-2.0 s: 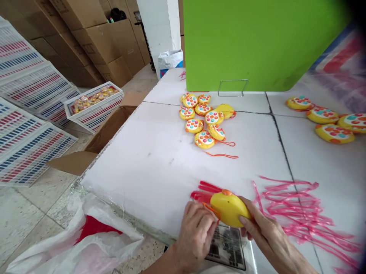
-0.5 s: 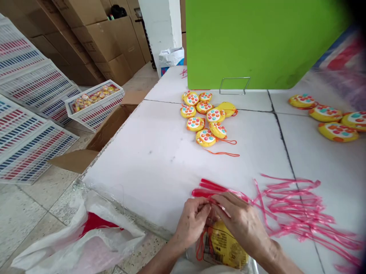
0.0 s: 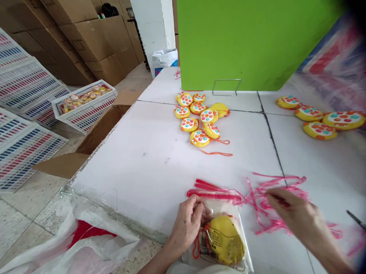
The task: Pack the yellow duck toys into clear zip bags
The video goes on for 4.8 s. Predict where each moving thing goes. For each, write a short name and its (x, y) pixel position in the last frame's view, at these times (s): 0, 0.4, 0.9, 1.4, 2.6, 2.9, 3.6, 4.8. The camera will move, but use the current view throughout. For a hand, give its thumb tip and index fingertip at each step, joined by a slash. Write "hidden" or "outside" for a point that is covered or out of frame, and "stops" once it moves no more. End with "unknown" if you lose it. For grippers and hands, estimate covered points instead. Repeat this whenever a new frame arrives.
yellow duck toy with orange cord: (211, 130) (211, 130) (211, 130) (211, 130) (210, 129) (215, 129) (223, 187) (221, 210)
clear zip bag with printed label: hidden hidden hidden hidden (214, 210) (214, 210) (217, 229) (219, 236)
left hand: (205, 203)/(207, 210) (205, 202)/(204, 206) (205, 204)/(205, 208) (198, 204)/(199, 206) (193, 211)/(201, 205) (207, 214)/(213, 211) (212, 216)/(217, 213) (213, 227)/(218, 231)

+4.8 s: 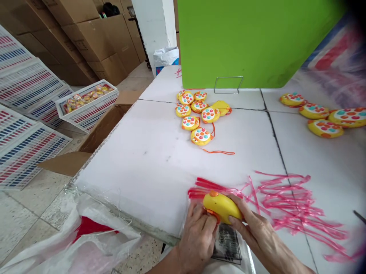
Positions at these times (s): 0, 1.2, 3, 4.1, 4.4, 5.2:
yellow duck toy with orange cord: (222, 208) (218, 245) (225, 236) (205, 217) hidden hidden
clear zip bag with printed label: (220, 234) (219, 237) (225, 232) (203, 216) hidden hidden
left hand: (214, 225)/(219, 229) (204, 198)/(204, 209) (206, 205)/(205, 208) (176, 201)/(169, 205) unknown
right hand: (232, 215)/(226, 196) (215, 227)/(213, 230) (263, 217)/(261, 210) (250, 206)/(242, 208) (256, 206)/(249, 217) (343, 216)/(331, 229)

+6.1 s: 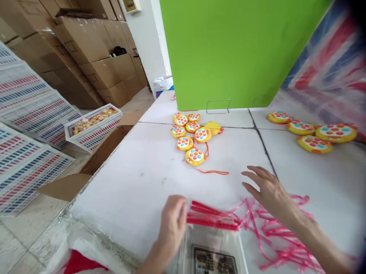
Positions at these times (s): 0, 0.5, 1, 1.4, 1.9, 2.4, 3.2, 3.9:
yellow duck toy with orange cord: (195, 157) (192, 157) (189, 158) (195, 169) (219, 229) (221, 242) (220, 201) (236, 193)
clear zip bag with printed label: (213, 250) (211, 234) (211, 234) (211, 234) (211, 234) (211, 234) (217, 265) (219, 266)
left hand: (185, 205)/(190, 205) (205, 235)/(210, 237) (209, 233)/(210, 239) (216, 233)/(212, 232) (203, 241)/(196, 216) (211, 250)/(215, 233) (210, 254)/(213, 248) (212, 248)/(216, 243)
right hand: (244, 182)/(240, 176) (193, 162)/(192, 153) (193, 165)/(185, 153) (195, 172)/(194, 167) (228, 236)/(220, 217) (220, 249)/(218, 230) (225, 208)/(223, 195) (239, 197)/(241, 190)

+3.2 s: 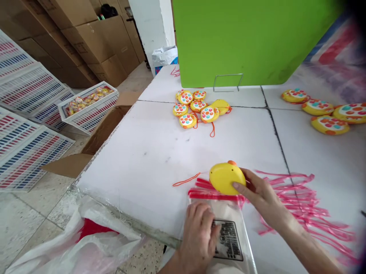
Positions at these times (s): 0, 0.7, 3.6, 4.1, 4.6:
yellow duck toy with orange cord: (227, 178) (243, 171) hidden hidden (249, 245)
clear zip bag with printed label: (220, 232) (221, 233) hidden hidden (227, 222)
right hand: (232, 184)/(230, 173) (247, 175)/(247, 169) unknown

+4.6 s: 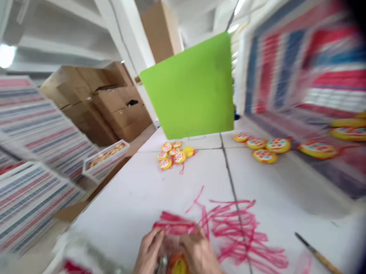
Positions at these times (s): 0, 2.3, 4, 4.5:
yellow duck toy with orange cord: (179, 265) (165, 256) (112, 169) hidden
clear zip bag with printed label: (174, 251) (164, 254) (108, 168) hidden
left hand: (161, 231)/(160, 233) (159, 227)/(160, 232) (100, 169)/(99, 170) unknown
right hand: (176, 247)/(176, 248) (226, 212)/(235, 196) (198, 206)/(196, 205) (181, 164)/(175, 159)

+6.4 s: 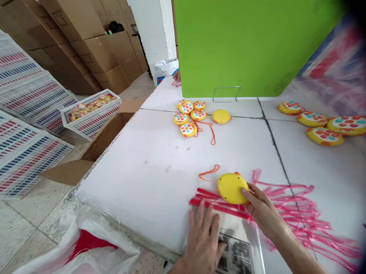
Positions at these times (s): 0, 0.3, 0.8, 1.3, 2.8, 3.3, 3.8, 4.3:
yellow duck toy with orange cord: (233, 188) (237, 192) (250, 202) (243, 251) (220, 261) (219, 264) (219, 257) (226, 257)
clear zip bag with printed label: (228, 244) (221, 243) (221, 248) (219, 249) (216, 256) (215, 256) (218, 252) (223, 252)
left hand: (220, 241)/(220, 214) (206, 229)/(209, 212) (214, 224)/(219, 229) (217, 226)/(222, 225) (202, 209)/(203, 217) (205, 219)/(210, 229) (200, 215)/(205, 220) (203, 218)/(203, 221)
right hand: (240, 186)/(238, 183) (247, 188)/(244, 185) (259, 202)/(254, 191) (257, 249)/(243, 226) (216, 229)/(220, 237) (209, 217)/(206, 225) (249, 196)/(246, 199) (293, 219)/(286, 212)

